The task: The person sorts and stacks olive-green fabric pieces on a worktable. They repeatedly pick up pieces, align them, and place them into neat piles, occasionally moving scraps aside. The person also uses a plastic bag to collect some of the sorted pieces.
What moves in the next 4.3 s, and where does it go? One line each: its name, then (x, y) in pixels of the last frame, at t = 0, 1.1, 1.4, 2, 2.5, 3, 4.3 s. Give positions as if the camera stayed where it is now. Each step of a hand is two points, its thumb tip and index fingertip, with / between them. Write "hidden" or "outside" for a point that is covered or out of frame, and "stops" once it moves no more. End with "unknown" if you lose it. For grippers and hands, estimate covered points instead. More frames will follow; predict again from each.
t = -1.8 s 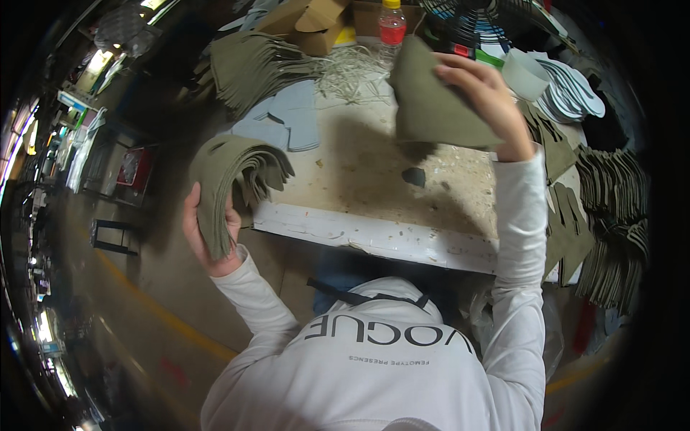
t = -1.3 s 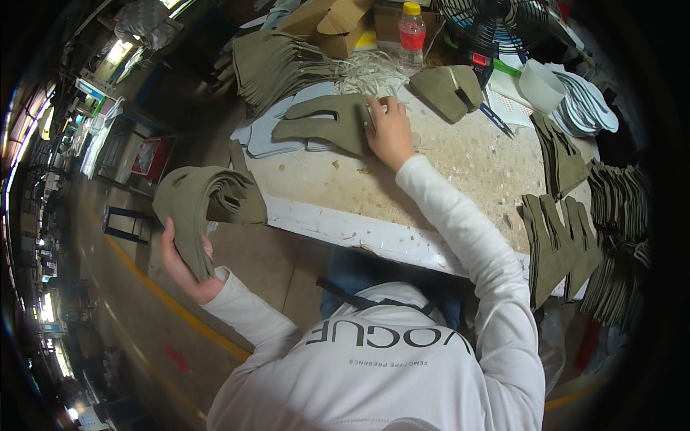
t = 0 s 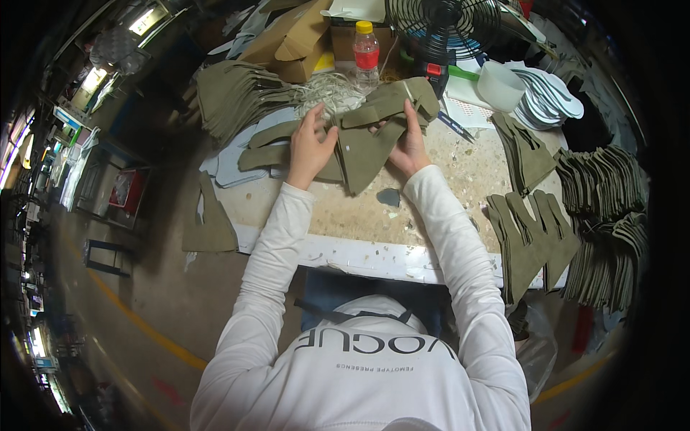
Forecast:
stack of long forked olive fabric pieces: (372, 131) (373, 148) stops
long forked olive fabric piece: hidden (302, 144) (299, 147) (376, 225) (376, 225) (376, 225) (376, 237)
long forked olive fabric piece: hidden hidden (373, 145) (475, 105) (437, 211) (440, 241) (434, 239)
left hand: (336, 130)/(328, 107) (305, 164)/(304, 156) (266, 130)/(262, 126) (382, 255)/(390, 244) (404, 277)/(402, 243) (427, 270)/(425, 224) (333, 213)/(323, 195)
right hand: (406, 100)/(383, 102) (364, 187)/(357, 164) (360, 189)/(358, 171) (496, 83)/(501, 74) (444, 261)/(433, 237) (479, 248)/(443, 234) (411, 264)/(414, 229)

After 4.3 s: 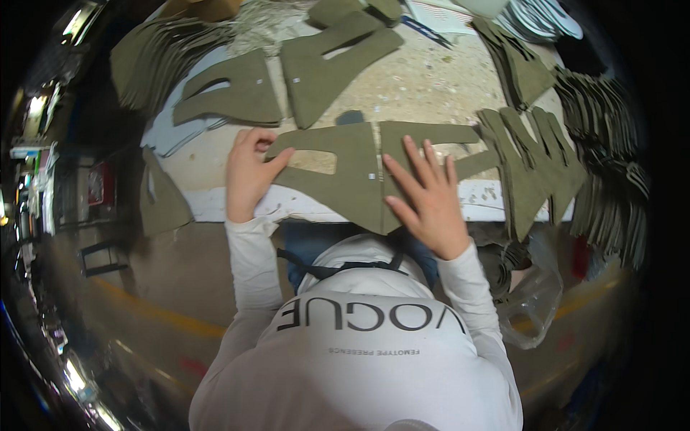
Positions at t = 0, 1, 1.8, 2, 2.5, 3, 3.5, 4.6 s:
long forked olive fabric piece: (345, 170) (344, 170) (345, 173) (344, 179) (332, 182) (334, 186) (344, 166) (345, 169)
blue thread snips: (426, 31) (426, 31) (338, 105) (332, 115) (326, 133) (333, 145) (420, 77) (464, 38)
stack of short notched olive fabric pieces: (354, 13) (354, 13) (354, 13) (354, 13) (354, 13) (354, 13) (354, 13) outside
stack of short notched olive fabric pieces: (356, 8) (356, 8) (356, 8) (356, 8) (356, 8) (356, 8) (356, 8) outside
left hand: (289, 151)/(274, 134) (293, 143)/(285, 131) (288, 139)/(289, 127) (288, 140)/(288, 128) (292, 141)/(288, 131) (298, 143)/(293, 135) (290, 136)/(282, 130) (331, 35)/(370, 59)
right hand: (392, 199)/(390, 156) (360, 78)/(348, 67) (342, 106)/(353, 95) (331, 117)/(344, 109) (325, 136)/(340, 128) (330, 140)/(328, 135) (408, 75)/(409, 68) outside

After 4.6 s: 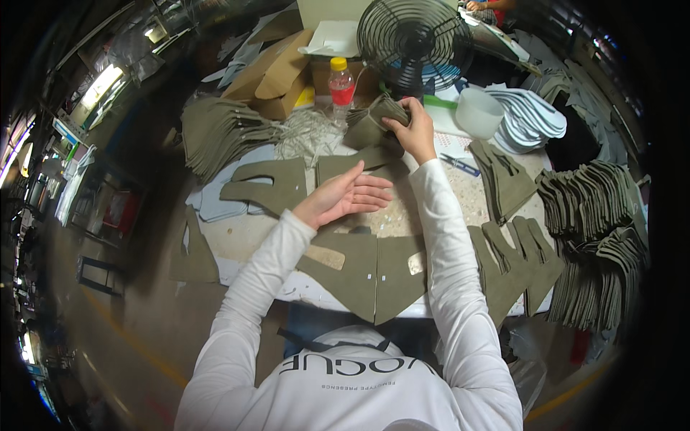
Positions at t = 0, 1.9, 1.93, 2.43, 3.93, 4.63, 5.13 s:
stack of short notched olive fabric pieces: (373, 127) (317, 149) (318, 149) (315, 149) (323, 144) (337, 152) (287, 149)
stack of short notched olive fabric pieces: (379, 116) (317, 130) (317, 130) (320, 130) (340, 129) (399, 117) (449, 139)
thin pale tie strip: (373, 113) (507, 127) (507, 125) hidden hidden hidden hidden
left hand: (357, 162)/(383, 183) (297, 134)/(319, 127) (291, 132)/(316, 126) (278, 136)/(321, 119) (299, 139)/(340, 130) (341, 152)/(354, 143) (280, 140)/(281, 136)
right hand: (385, 118)/(399, 107) (500, 123)/(515, 123) (501, 123)/(520, 123) (326, 146)/(329, 118) (323, 161)/(334, 140) (408, 111)/(422, 74) (453, 121)/(455, 100)

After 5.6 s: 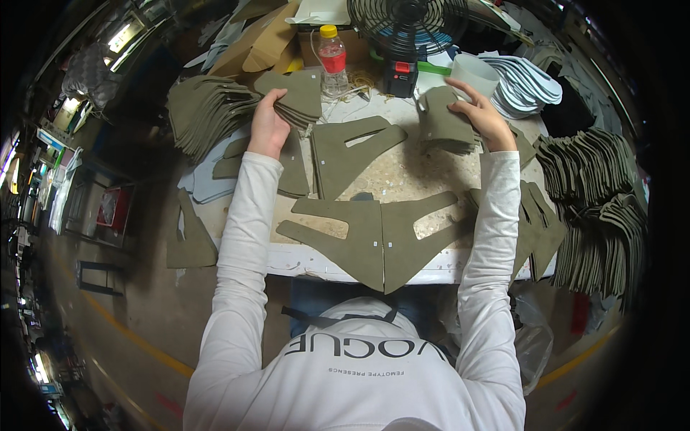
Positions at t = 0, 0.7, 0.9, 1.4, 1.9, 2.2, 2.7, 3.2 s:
stack of short notched olive fabric pieces: (293, 97) (341, 133) (371, 137) (307, 107) stops
stack of short notched olive fabric pieces: (446, 119) (480, 141) (478, 141) (352, 85) (352, 109) stops
short notched olive fabric piece: hidden hidden hidden hidden hidden (350, 102) (452, 184) (430, 203)
short notched olive fabric piece: hidden hidden hidden hidden hidden (308, 104) (307, 102) (333, 160)
left hand: (278, 85)/(290, 84) (328, 116)/(341, 126) (355, 118)/(363, 130) (300, 107)/(278, 107) (323, 128)/(321, 120) (326, 133)/(322, 124) (314, 113)/(312, 109) (318, 166)/(321, 162)
right hand: (450, 104)/(443, 80) (498, 129)/(494, 99) (499, 130)/(493, 99) (373, 89)/(387, 71) (361, 122)/(362, 96) (352, 127)/(357, 118) (477, 143)/(477, 139) (437, 245)/(423, 229)

